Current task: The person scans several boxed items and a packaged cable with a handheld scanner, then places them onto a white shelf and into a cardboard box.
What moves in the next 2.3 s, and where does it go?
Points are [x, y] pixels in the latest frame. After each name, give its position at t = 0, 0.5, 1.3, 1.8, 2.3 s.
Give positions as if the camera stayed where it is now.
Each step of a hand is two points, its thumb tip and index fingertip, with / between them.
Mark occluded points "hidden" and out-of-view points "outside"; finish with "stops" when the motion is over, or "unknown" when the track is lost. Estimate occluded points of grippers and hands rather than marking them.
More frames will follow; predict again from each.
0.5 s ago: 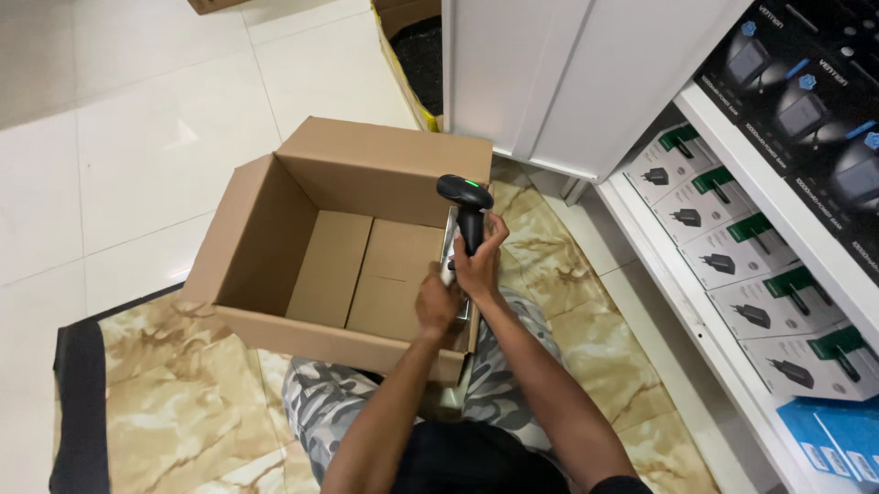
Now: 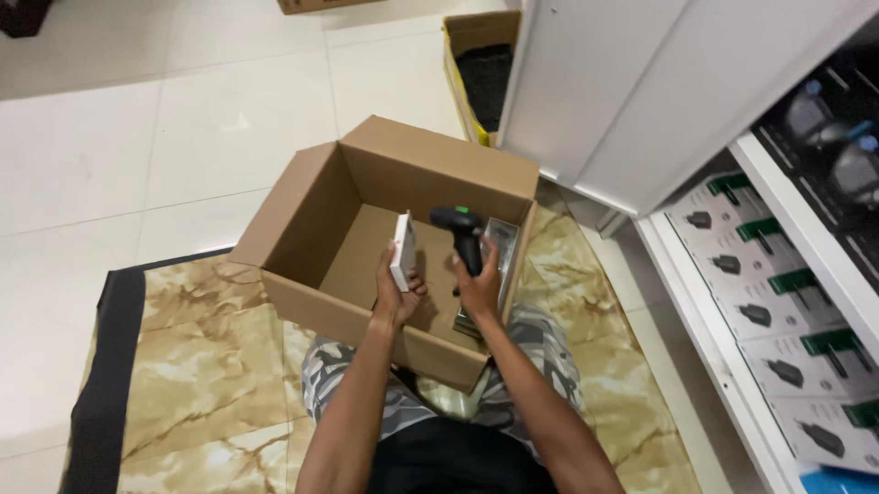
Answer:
black handheld barcode scanner: [463, 231] [446, 243] [439, 243] [421, 263] [421, 263]
small white product box: [402, 251] [384, 233] [390, 207] [358, 216] [355, 216]
left hand: [395, 244]/[415, 258] [400, 254]/[396, 249] [399, 240]/[374, 221] [382, 240]/[351, 230] [375, 241]/[342, 234]
right hand: [458, 255]/[484, 235] [439, 269]/[455, 248] [433, 268]/[442, 251] [420, 285]/[422, 275] [423, 288]/[428, 286]

